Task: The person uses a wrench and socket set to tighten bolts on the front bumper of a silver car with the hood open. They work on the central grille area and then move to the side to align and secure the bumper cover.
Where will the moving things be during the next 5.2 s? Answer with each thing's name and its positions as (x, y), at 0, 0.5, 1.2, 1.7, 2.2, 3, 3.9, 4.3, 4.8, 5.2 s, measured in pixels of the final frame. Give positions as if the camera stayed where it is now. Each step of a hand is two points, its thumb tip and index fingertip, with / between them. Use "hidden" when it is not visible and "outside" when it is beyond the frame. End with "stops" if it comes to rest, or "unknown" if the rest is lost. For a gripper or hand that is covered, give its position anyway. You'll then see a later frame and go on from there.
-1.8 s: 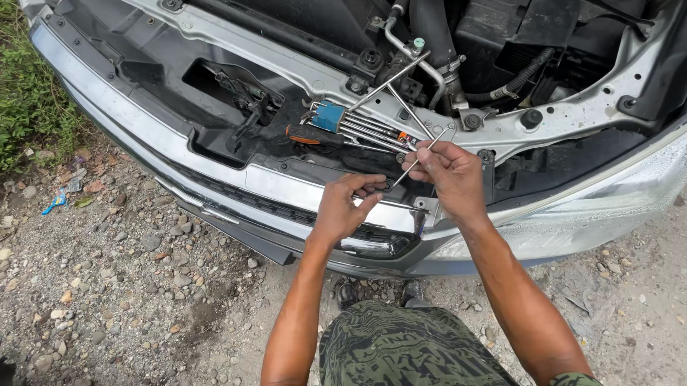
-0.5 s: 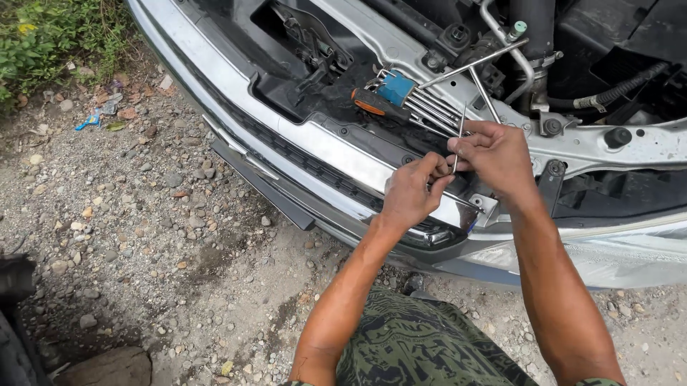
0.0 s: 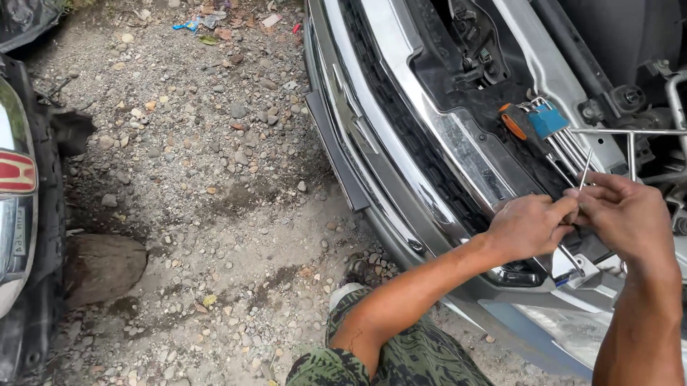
long silver L-shaped hex key: (583, 180) (594, 194) (603, 219) (593, 218) (582, 218) (598, 211) (589, 210) (579, 190) (581, 201) (558, 196)
left hand: (571, 231)/(566, 216) (554, 217)/(554, 202) (556, 219)/(567, 205) (561, 213)/(565, 203) (548, 215)/(553, 207) (561, 212)/(567, 202) (545, 210)/(550, 199) (539, 202)/(544, 187) (546, 204)/(562, 194) (568, 184)/(596, 170)
right hand: (577, 192)/(582, 180) (585, 195)/(600, 185) (541, 214)/(550, 208) (356, 323)/(341, 307) (400, 326)/(401, 336) unknown

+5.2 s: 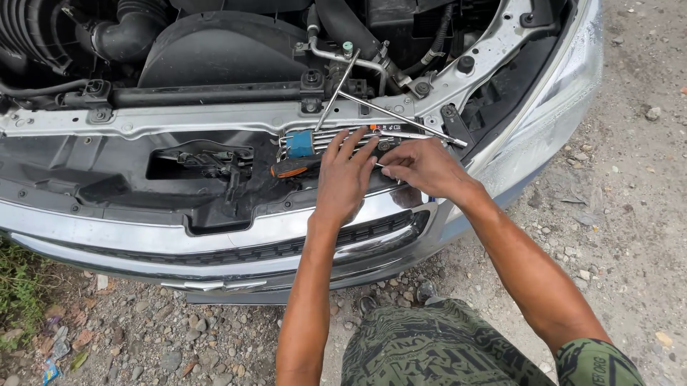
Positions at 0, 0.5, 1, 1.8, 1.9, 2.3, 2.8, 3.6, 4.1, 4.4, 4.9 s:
long silver L-shaped hex key: (378, 164) (367, 166) (372, 169) (380, 213) (385, 217) (393, 214) (423, 194) (391, 149) (366, 149) (371, 189) (397, 200)
left hand: (370, 160)/(368, 138) (357, 169)/(356, 164) (365, 176)/(364, 171) (390, 184)/(389, 190) (395, 185)/(392, 191) (391, 185)/(400, 172) (394, 187)/(396, 179) (394, 184)/(390, 179) (381, 182)/(374, 172) (371, 191)/(367, 182) (400, 213)/(397, 220)
right hand: (386, 170)/(385, 162) (390, 174)/(385, 166) (386, 177)/(385, 168) (386, 226)/(383, 227) (380, 232)/(374, 237) (385, 226)/(385, 245) (441, 198)/(436, 215) (388, 138)/(390, 133) (381, 170)/(376, 150) (388, 187)/(374, 180) (408, 249)/(408, 221)

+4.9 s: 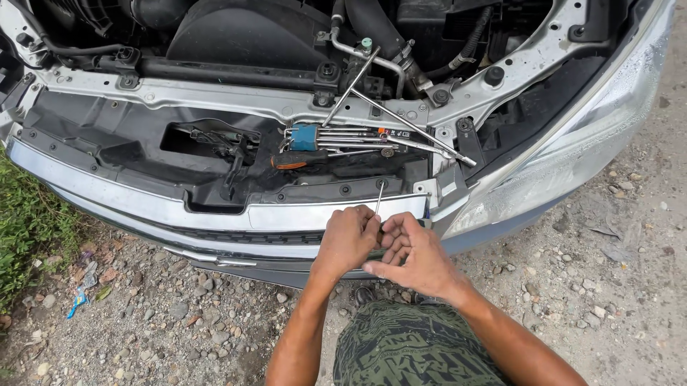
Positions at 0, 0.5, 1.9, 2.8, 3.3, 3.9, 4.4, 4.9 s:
long silver L-shaped hex key: (378, 206) (408, 205) (377, 219) (387, 166) (386, 167) (389, 160) (381, 165) (387, 162)
left hand: (377, 219)/(374, 226) (378, 193)/(375, 171) (372, 195)/(376, 186) (382, 189)/(387, 168) (382, 186)/(388, 172) (380, 184)/(381, 175) (382, 187)/(383, 180) (384, 198)/(381, 187)
right hand: (374, 258)/(383, 229) (420, 219)/(417, 206) (377, 222)/(380, 196) (389, 157)/(388, 147) (386, 163)/(386, 151) (388, 138)/(370, 143) (381, 154)/(376, 171) (411, 127)/(396, 162)

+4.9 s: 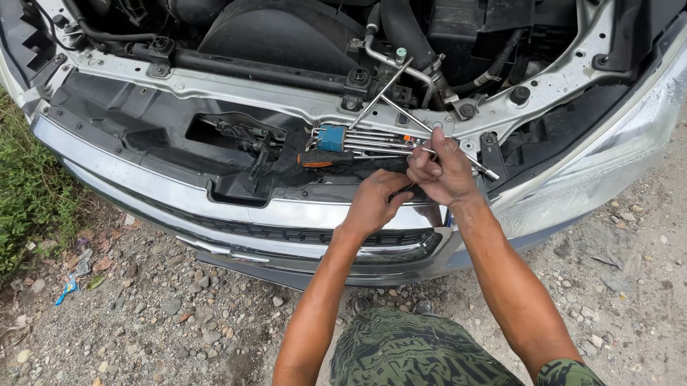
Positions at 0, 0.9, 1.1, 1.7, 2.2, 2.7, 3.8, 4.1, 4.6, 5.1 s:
long silver L-shaped hex key: (421, 163) hidden hidden hidden hidden hidden (370, 174) (376, 178) (369, 182) (356, 183)
left hand: (412, 199)/(410, 188) (417, 188)/(404, 190) (420, 191)/(414, 181) (428, 195)/(427, 177) (427, 189)/(405, 191) (419, 170)/(399, 163) (364, 201)/(369, 193) (365, 201)/(371, 194) (360, 201)/(365, 197) (358, 200)/(359, 198)
right hand: (450, 129)/(432, 163) (474, 172)/(488, 191) (459, 179)/(473, 191) (462, 177)/(473, 190) (464, 177)/(474, 190) (469, 175)/(474, 181) (381, 165)/(364, 167) (385, 169)/(368, 160) (364, 179)/(369, 160) (359, 165)/(362, 148)

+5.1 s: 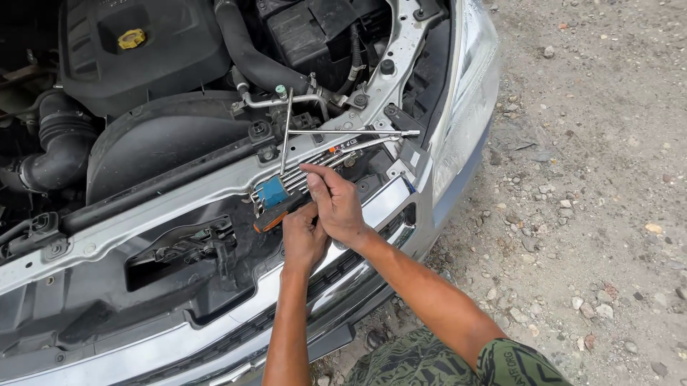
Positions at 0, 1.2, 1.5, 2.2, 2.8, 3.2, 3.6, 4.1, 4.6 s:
long silver L-shaped hex key: (317, 198) (337, 206) (343, 209) (329, 188) (309, 201) (323, 206) (336, 210) (364, 207) (351, 180)
left hand: (326, 212)/(326, 212) (326, 210)/(329, 199) (331, 213)/(333, 203) (336, 211)/(325, 208) (318, 217)/(305, 206) (326, 211)/(315, 203) (340, 217)/(331, 194) (342, 210)/(337, 201) (348, 212)/(343, 209)
right hand: (311, 178)/(303, 168) (344, 210)/(344, 208) (349, 213)/(348, 208) (292, 146)/(303, 146) (316, 205)/(306, 198) (329, 214)/(320, 210) (341, 239)/(343, 222) (385, 213)/(383, 203) (354, 176)/(361, 154)

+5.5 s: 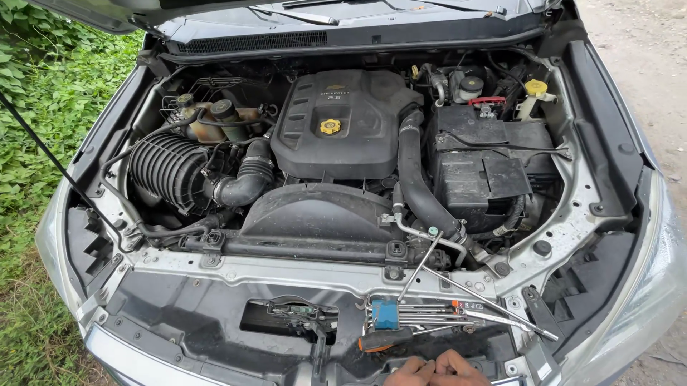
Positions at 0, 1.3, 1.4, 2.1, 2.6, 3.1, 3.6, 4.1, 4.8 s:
long silver L-shaped hex key: hidden (426, 384) (423, 383) outside (440, 334) (386, 339) (400, 375) (409, 356) (410, 345)
left hand: (429, 378)/(432, 364) (426, 354)/(429, 345) (425, 353)/(427, 343) (426, 355)/(426, 349) (427, 364)/(423, 358) (383, 364)/(385, 335) (387, 378)/(390, 367) (399, 353)/(401, 344) (400, 339)/(402, 329)
right hand: outside/(430, 381) outside outside outside (434, 323)/(464, 299) (409, 358)/(401, 339) outside/(409, 371) (423, 373)/(420, 356) (423, 364)/(421, 349)

